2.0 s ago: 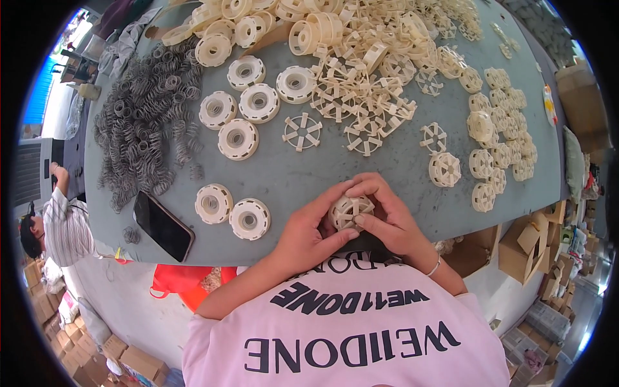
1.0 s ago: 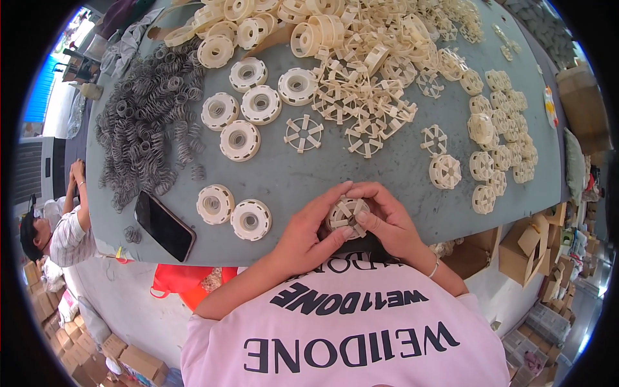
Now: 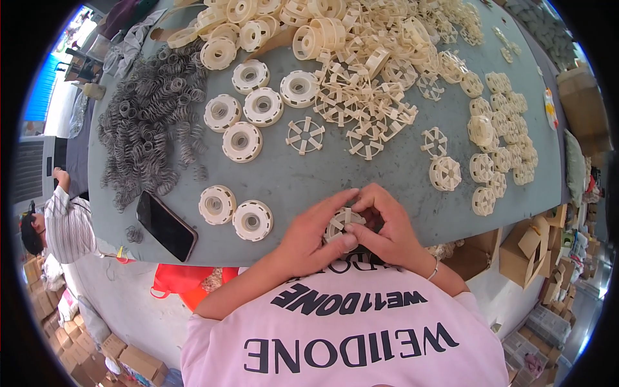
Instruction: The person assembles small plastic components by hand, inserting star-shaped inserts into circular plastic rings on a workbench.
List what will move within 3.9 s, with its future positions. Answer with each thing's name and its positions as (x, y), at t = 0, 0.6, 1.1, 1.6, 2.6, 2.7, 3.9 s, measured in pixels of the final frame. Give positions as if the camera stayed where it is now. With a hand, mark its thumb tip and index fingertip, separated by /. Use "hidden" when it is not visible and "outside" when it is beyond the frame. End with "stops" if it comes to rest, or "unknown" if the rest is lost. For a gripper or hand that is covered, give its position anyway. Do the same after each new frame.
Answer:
white plastic ring: (344, 229) (338, 221) (339, 219) (341, 218) (339, 221) (346, 222) (514, 136)
star-shaped plastic insert: (344, 227) (338, 221) (339, 219) (341, 217) (339, 220) (346, 222) (514, 135)
star-shaped plastic insert: (434, 141) (434, 141) (434, 141) (434, 141) (434, 141) (434, 141) (410, 165)
left hand: (349, 236)/(351, 190) (326, 239)/(342, 191) (328, 234)/(341, 186) (331, 230)/(344, 186) (324, 232)/(342, 187) (328, 232)/(346, 190) (266, 237)/(234, 208)
right hand: (351, 228)/(357, 210) (354, 237)/(348, 200) (349, 227)/(344, 197) (343, 218)/(347, 197) (338, 242)/(344, 199) (344, 243)/(354, 201) (396, 185)/(410, 154)

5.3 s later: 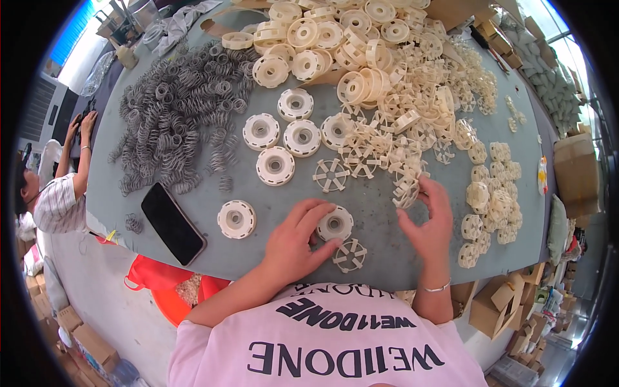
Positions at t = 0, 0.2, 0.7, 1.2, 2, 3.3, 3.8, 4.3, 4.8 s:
white plastic ring: (334, 223) (334, 224) (335, 220) (336, 222) (334, 225) (323, 215) stops
star-shaped plastic insert: (406, 191) (416, 184) (371, 212) (338, 223) (333, 226) (357, 262) stops
star-shaped plastic insert: (331, 175) (331, 175) (331, 175) (331, 175) (331, 175) (343, 181) (377, 214) (338, 220) (329, 215)
left hand: (336, 243)/(333, 208) (336, 247)/(336, 214) (334, 237)/(335, 211) (327, 235)/(327, 202) (332, 247)/(331, 195) (329, 238)/(323, 199) (325, 240)/(322, 197) (317, 231)/(314, 196) (317, 225)/(318, 195)
right hand: (407, 210)/(426, 178) (413, 209)/(426, 170) (374, 234)/(381, 194) (346, 244)/(346, 209) (339, 244)/(340, 215) (355, 199)/(354, 191) (381, 233)/(389, 199) (354, 238)/(346, 204) (338, 238)/(336, 202)

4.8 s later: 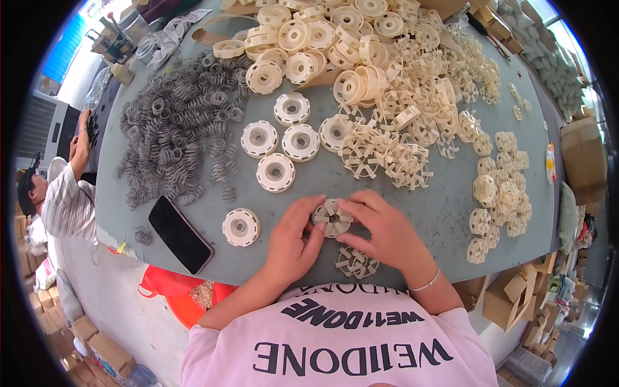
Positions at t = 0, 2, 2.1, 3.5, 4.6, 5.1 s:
white plastic ring: (332, 218) (467, 186) stops
white plastic ring: (241, 226) (351, 221) (350, 221) (333, 233) (334, 234) (334, 241)
star-shaped plastic insert: (333, 218) (467, 185) stops
star-shaped plastic insert: hidden (400, 196) (399, 198) (378, 211) (336, 234) (334, 241)
left hand: (321, 228)/(321, 198) (351, 245)/(345, 190) (350, 245)/(344, 189) (330, 247)/(331, 227) (324, 248)/(324, 217) (325, 252)/(339, 220)
right hand: (343, 240)/(339, 204) (396, 216)/(408, 194) (397, 217)/(410, 196) (377, 232)/(385, 196) (343, 254)/(342, 219) (336, 261)/(343, 229)

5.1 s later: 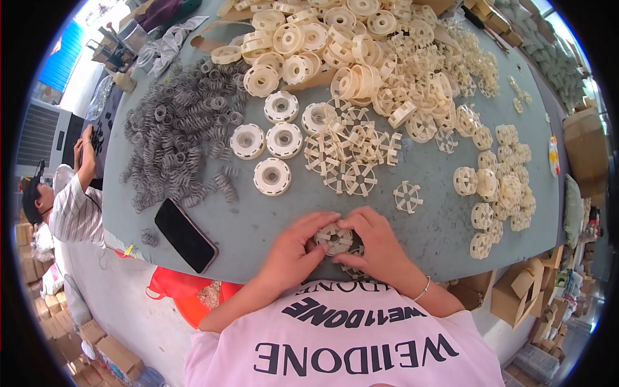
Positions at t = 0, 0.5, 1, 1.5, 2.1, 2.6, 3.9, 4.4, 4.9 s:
white plastic ring: (334, 238) (350, 233) (457, 195) stops
white plastic ring: (272, 176) (272, 176) (288, 200) (327, 229) (330, 231) (327, 229) (435, 184) stops
white plastic ring: (283, 139) (283, 139) (283, 139) (283, 139) (283, 139) (283, 139) (323, 230) stops
star-shaped plastic insert: (334, 238) (350, 233) (457, 194) stops
star-shaped plastic insert: (407, 196) (407, 196) (399, 199) (414, 212) (333, 231) (327, 229) (435, 183) stops
star-shaped plastic insert: (360, 179) (360, 179) (360, 179) (360, 179) (360, 179) (360, 179) (366, 218) (365, 215) (324, 232)
left hand: (326, 250)/(339, 217) (321, 245)/(310, 207) (296, 218)/(278, 182) (328, 250)/(325, 215) (322, 245)/(318, 215) (323, 242)/(323, 211) (326, 256)/(318, 211) (318, 244)/(321, 222) (313, 243)/(313, 216)
right hand: (337, 259)/(343, 226) (350, 251)/(358, 216) (397, 219)/(410, 192) (422, 207)/(428, 196) (335, 255)/(340, 220) (329, 252)/(333, 218) (368, 236)/(370, 200) (369, 236)/(366, 202) (334, 253)/(327, 220)

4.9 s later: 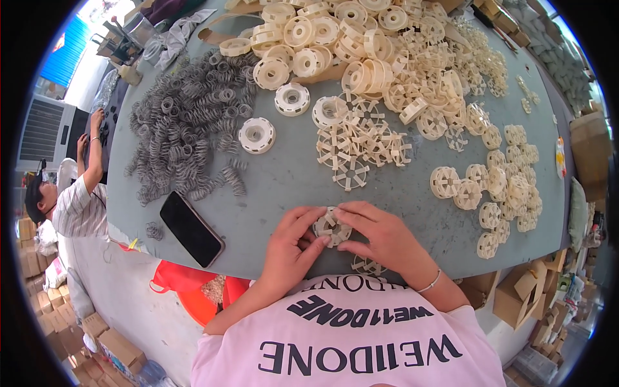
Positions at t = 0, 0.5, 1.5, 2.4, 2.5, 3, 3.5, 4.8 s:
white plastic ring: (332, 227) (342, 224) (344, 241) (440, 179) stops
white plastic ring: (256, 135) (256, 135) (256, 135) (310, 190) (334, 211) (341, 220) (341, 222) (344, 228)
star-shaped plastic insert: (333, 227) (342, 224) (345, 242) (440, 178) stops
star-shaped plastic insert: hidden hidden (350, 174) (382, 201) (399, 202) (405, 204) (412, 208) (345, 228)
star-shaped plastic insert: hidden hidden hidden (378, 182) (395, 191) stops
left hand: (322, 238)/(323, 211) (323, 233)/(322, 203) (346, 243)/(352, 219) (311, 208)/(295, 165) (330, 227)/(322, 184) (339, 243)/(337, 199) (342, 248)/(336, 201) (333, 238)/(335, 210)
right hand: (343, 248)/(337, 215) (349, 247)/(348, 212) (353, 263)/(353, 222) (390, 214)/(388, 211) (411, 217)/(405, 214) (400, 228)/(411, 189) (407, 228)/(417, 191) (340, 250)/(353, 213)

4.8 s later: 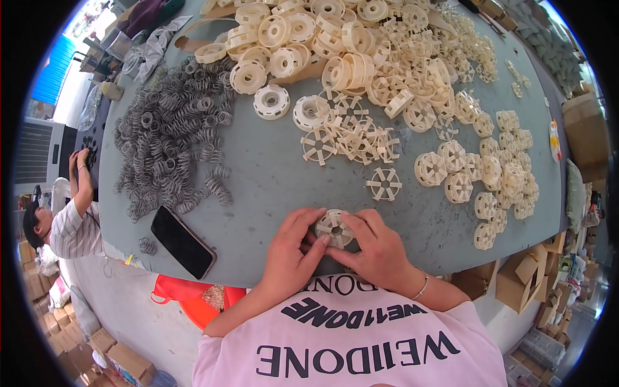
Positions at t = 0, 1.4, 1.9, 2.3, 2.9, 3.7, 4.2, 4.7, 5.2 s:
white plastic ring: (335, 229) (431, 169) stops
white plastic ring: (271, 102) (293, 191) (315, 227) (314, 227) (315, 228) (316, 228) (318, 235) (315, 236) (326, 237)
star-shaped plastic insert: (336, 229) (431, 168) stops
star-shaped plastic insert: (384, 184) (384, 215) (375, 216) (360, 223) (314, 232) (317, 232) (320, 239) (320, 240) (330, 240)
left hand: (324, 241)/(324, 213) (302, 212)/(277, 173) (316, 242)/(312, 220) (319, 247)/(309, 212) (314, 245)/(306, 207) (308, 236)/(304, 207) (317, 238)/(314, 215) (307, 226)/(314, 218) (307, 225)/(316, 217)
right hand: (332, 252)/(343, 214) (375, 231)/(379, 197) (376, 234)/(379, 199) (367, 237)/(365, 200) (333, 246)/(314, 219) (322, 253)/(314, 215) (328, 243)/(318, 210) (329, 243)/(316, 212) (335, 258)/(330, 211)

